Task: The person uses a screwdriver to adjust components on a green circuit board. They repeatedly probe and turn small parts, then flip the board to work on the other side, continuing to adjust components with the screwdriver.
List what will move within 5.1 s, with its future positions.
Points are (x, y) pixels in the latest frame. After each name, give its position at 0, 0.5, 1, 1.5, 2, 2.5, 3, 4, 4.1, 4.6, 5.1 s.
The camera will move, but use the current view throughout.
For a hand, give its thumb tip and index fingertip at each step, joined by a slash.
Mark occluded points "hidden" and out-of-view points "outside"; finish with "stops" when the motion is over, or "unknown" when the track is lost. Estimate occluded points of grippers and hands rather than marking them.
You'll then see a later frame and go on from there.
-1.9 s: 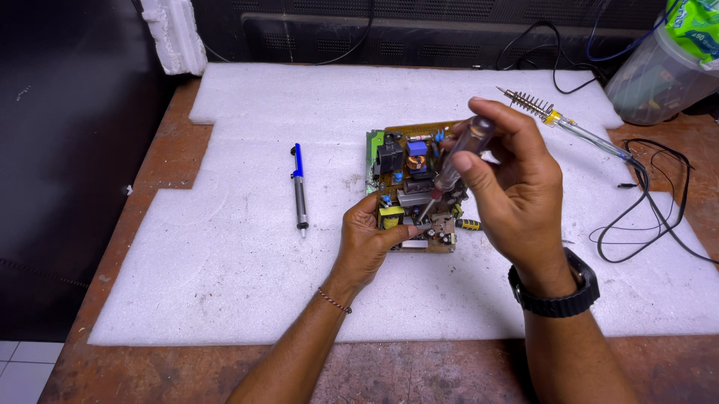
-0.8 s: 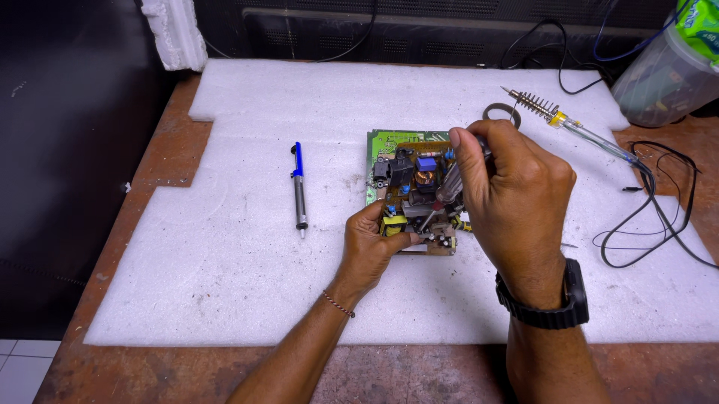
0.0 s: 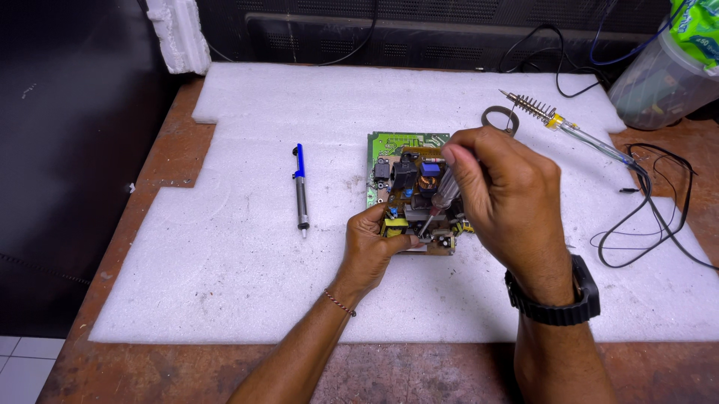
clear-handled screwdriver: (448, 186) (460, 188) (460, 186) (460, 195) (457, 200) (457, 199) (452, 204) (453, 214) (456, 213) (449, 213) (447, 197)
left hand: (423, 242)/(416, 214) (422, 235)/(414, 204) (420, 233)/(414, 205) (419, 220)/(409, 193) (420, 229)/(413, 199) (408, 209)/(418, 196) (409, 206)/(419, 191) (408, 201)/(420, 208) (407, 201)/(419, 207) (407, 203)/(419, 210) (405, 207)/(416, 194)
right hand: (449, 147)/(449, 154) (492, 138)/(471, 131) (495, 118)/(479, 136) (508, 132)/(479, 160) (491, 144)/(468, 157) (502, 144)/(472, 158) (494, 152)/(478, 167) (491, 171)/(482, 166) (489, 165)/(481, 161) (496, 163)/(491, 155) (450, 165)/(470, 155)

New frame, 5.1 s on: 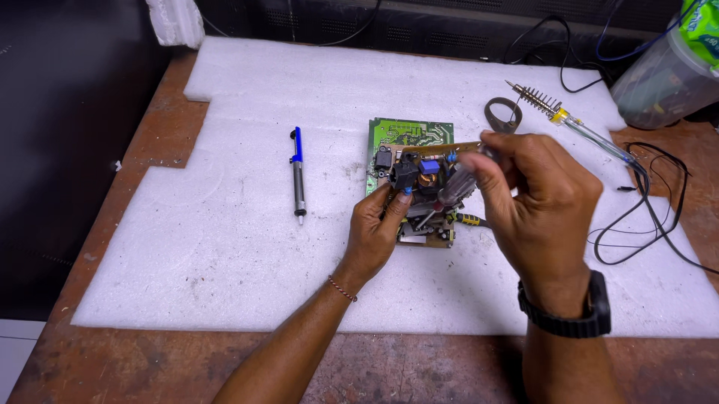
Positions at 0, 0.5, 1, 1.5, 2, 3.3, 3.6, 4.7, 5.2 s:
right hand: (461, 154)/(482, 144) (479, 169)/(494, 164) (455, 170)/(462, 130) (451, 177)/(457, 147) (457, 174)/(466, 147) (460, 164)/(455, 140) (453, 177)/(474, 125) (478, 159)/(475, 118) (475, 168)/(473, 136)

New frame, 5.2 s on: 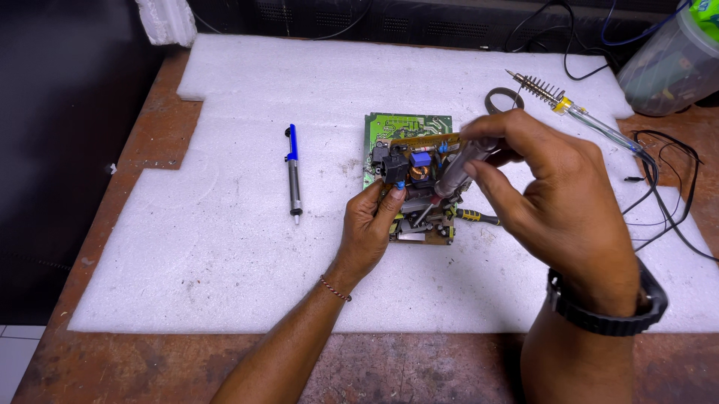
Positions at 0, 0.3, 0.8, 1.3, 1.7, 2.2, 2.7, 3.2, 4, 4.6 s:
clear-handled screwdriver: (453, 176) (455, 179) (451, 178) (454, 178) (456, 175) (455, 172) (582, 175) (477, 253) (467, 246) (489, 190)
right hand: (470, 164)/(467, 130) (454, 156)/(466, 133) (443, 171)/(471, 132) (473, 167)/(475, 128) (479, 163)/(469, 121) (474, 166)/(466, 124) (615, 163)/(624, 119) (429, 232)/(432, 228) (427, 222)/(428, 226) (514, 170)/(525, 131)

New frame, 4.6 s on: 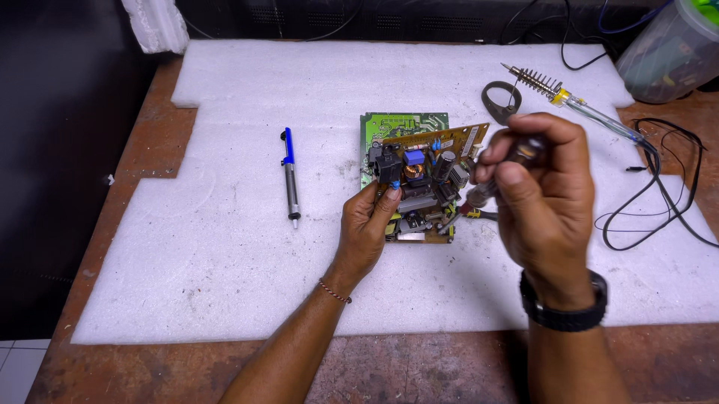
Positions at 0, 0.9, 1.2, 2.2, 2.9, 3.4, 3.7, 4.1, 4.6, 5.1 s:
clear-handled screwdriver: (483, 190) (461, 185) (455, 183) (453, 183) (455, 188) (453, 195) (450, 190) (453, 187) (455, 195) (452, 180)
right hand: (507, 168)/(517, 128) (474, 168)/(485, 139) (462, 164)/(474, 131) (448, 152)/(464, 139) (447, 163)/(464, 149) (448, 182)/(471, 165) (453, 177)/(442, 144) (444, 171)/(472, 153) (445, 186)/(470, 171) (476, 176)/(435, 136)

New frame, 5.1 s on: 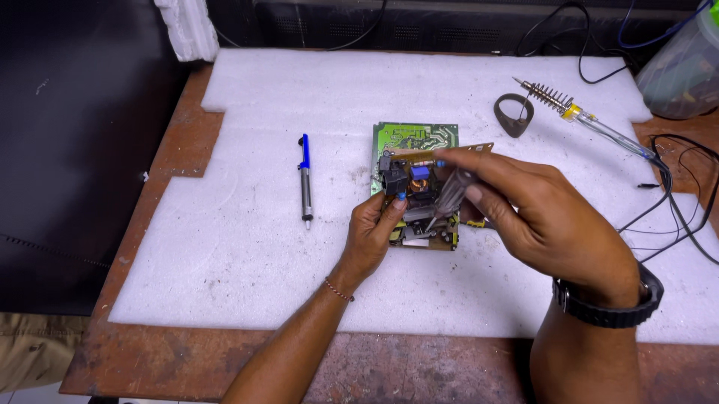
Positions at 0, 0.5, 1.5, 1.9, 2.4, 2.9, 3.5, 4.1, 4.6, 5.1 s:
right hand: (472, 192)/(437, 154) (440, 186)/(440, 170) (464, 180)/(495, 179) (474, 198)/(456, 159) (452, 180)/(469, 161) (459, 181)/(443, 150) (477, 175)/(463, 148) (485, 171)/(466, 150) (458, 188)/(458, 162) (467, 176)/(460, 155)

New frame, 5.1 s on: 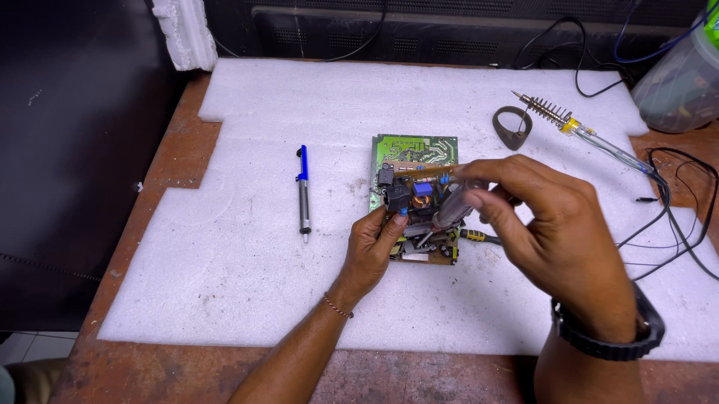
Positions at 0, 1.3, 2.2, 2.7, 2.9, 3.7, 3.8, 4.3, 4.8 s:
right hand: (469, 195)/(463, 172) (465, 204)/(465, 175) (449, 203)/(454, 175) (456, 215)/(476, 193) (458, 215)/(455, 185) (484, 196)/(460, 166) (470, 190)/(468, 169) (484, 193)/(458, 167) (467, 190)/(458, 181)

